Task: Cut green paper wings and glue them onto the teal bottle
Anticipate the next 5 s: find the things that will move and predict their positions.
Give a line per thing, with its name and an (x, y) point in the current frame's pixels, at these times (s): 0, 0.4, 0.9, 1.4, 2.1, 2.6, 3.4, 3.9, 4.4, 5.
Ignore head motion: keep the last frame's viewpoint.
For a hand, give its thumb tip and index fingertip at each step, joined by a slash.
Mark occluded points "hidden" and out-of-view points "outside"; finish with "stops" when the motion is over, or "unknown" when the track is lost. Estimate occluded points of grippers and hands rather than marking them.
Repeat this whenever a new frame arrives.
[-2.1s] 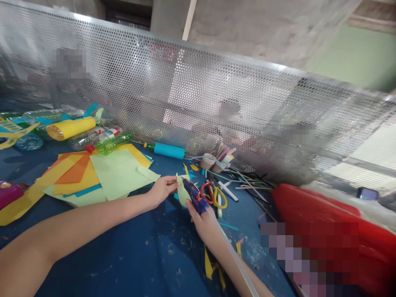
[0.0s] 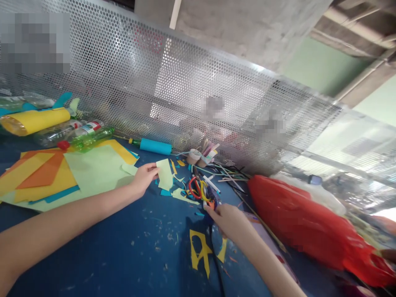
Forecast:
dark blue hot glue gun: (212, 200) (209, 219) stops
light green paper wing: (165, 175) (161, 173) (164, 178) (169, 184) (169, 186) (170, 187) (168, 187) (168, 188) (170, 189) (169, 191)
thin teal paper strip: hidden (174, 184) (181, 179) (172, 169) (173, 170) (172, 171) (174, 172) stops
left hand: (164, 168)/(164, 167) (158, 165)/(161, 164) (164, 170)/(168, 167) (169, 174)/(174, 170) (172, 176)/(176, 171) (172, 177)/(176, 172) (171, 171)/(170, 171) stops
right hand: (202, 205)/(214, 220) (175, 184)/(176, 187) (186, 174)/(187, 173) (181, 172)/(179, 172) (181, 173)/(179, 174) (181, 173)/(179, 174) (179, 173)/(177, 168) (178, 174)/(176, 174) stops

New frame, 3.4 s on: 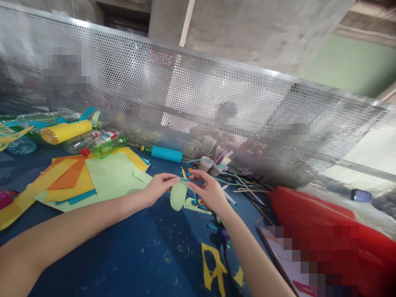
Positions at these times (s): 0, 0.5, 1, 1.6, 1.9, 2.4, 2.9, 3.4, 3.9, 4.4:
light green paper wing: (178, 195) (178, 196) (180, 197) (179, 200) (180, 199) (180, 199) (175, 197) (175, 200) stops
left hand: (181, 178)/(180, 179) (182, 180)/(183, 180) (182, 180)/(184, 180) (182, 181)/(181, 179) (182, 181)/(182, 179) (183, 181)/(184, 179) (182, 184)/(185, 187) (181, 185)/(183, 186) stops
right hand: (189, 181)/(188, 176) (189, 182)/(187, 182) (189, 182)/(188, 183) (187, 184)/(186, 181) (189, 184)/(187, 180) (190, 184)/(186, 180) (186, 182)/(184, 185) (185, 185)/(184, 189) (184, 189)/(182, 191) (184, 189)/(181, 190)

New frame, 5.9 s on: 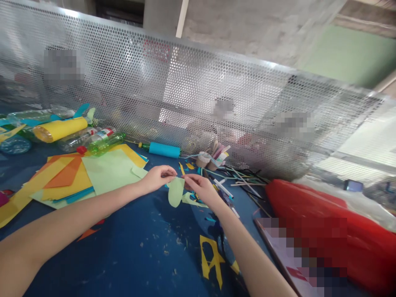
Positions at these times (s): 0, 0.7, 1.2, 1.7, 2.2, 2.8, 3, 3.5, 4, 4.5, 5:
light green paper wing: (176, 191) (177, 186) (174, 188) (172, 190) (177, 183) (182, 171) (184, 180) (184, 190) (180, 187) (181, 191) (186, 194)
right hand: (186, 179)/(181, 178) (188, 177)/(183, 176) (187, 175)/(182, 177) (183, 179)/(181, 179) (186, 176)/(184, 176) (184, 175)/(179, 171) (188, 172)/(186, 164) (188, 173)/(187, 172) (188, 175)/(187, 174) stops

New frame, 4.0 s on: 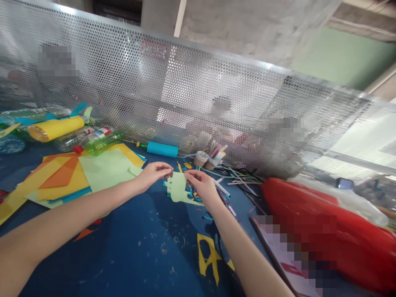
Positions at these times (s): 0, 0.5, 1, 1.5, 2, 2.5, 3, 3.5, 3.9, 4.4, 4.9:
light green paper wing: (178, 186) (179, 190) (183, 192) (170, 186) (171, 186) (170, 185) (169, 184) (174, 186) (175, 185) (177, 191) (180, 194)

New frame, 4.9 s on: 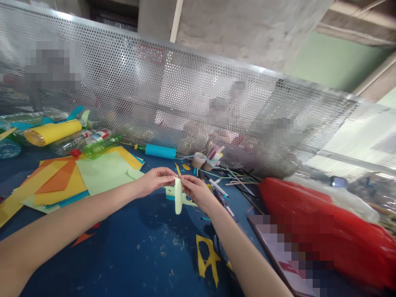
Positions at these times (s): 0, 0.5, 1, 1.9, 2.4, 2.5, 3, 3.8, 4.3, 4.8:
light green paper wing: (178, 196) (182, 182) (185, 198) (189, 199) stops
small teal paper piece: hidden (195, 171) (195, 171) (195, 171) (195, 169) (195, 170) (192, 171) (169, 176) (169, 183) (167, 182)
left hand: (176, 178)/(177, 177) (152, 158)/(154, 159) (142, 182)/(147, 176) (139, 170)/(147, 168) (165, 182)/(164, 181) (164, 181)/(163, 181) (163, 181)/(163, 181) (171, 177)/(170, 171) (171, 178)/(170, 177) (169, 179)/(164, 176)
right hand: (181, 179)/(178, 179) (192, 174)/(192, 176) (187, 184)/(184, 184) (197, 180)/(194, 178) (192, 173)/(193, 175) (191, 173)/(193, 177) (191, 174)/(193, 177) (176, 178)/(175, 179) (174, 180)/(178, 177) (169, 187)/(170, 185)

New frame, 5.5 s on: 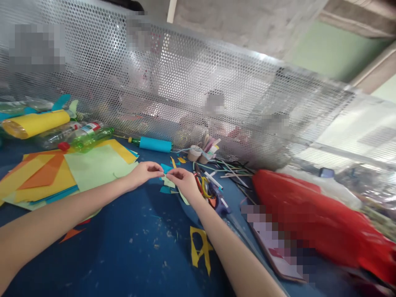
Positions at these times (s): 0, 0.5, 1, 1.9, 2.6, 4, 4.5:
small teal paper piece: (166, 169) (166, 170) (164, 177) (157, 187) stops
left hand: (165, 174)/(164, 173) (165, 175)/(163, 172) (161, 179)/(161, 180) (153, 189)/(156, 189) (148, 187)/(153, 190) (154, 189)/(152, 191) (154, 189)/(152, 189)
right hand: (167, 175)/(168, 175) (167, 176)/(168, 175) (165, 181)/(165, 182) (162, 191)/(161, 192) stops

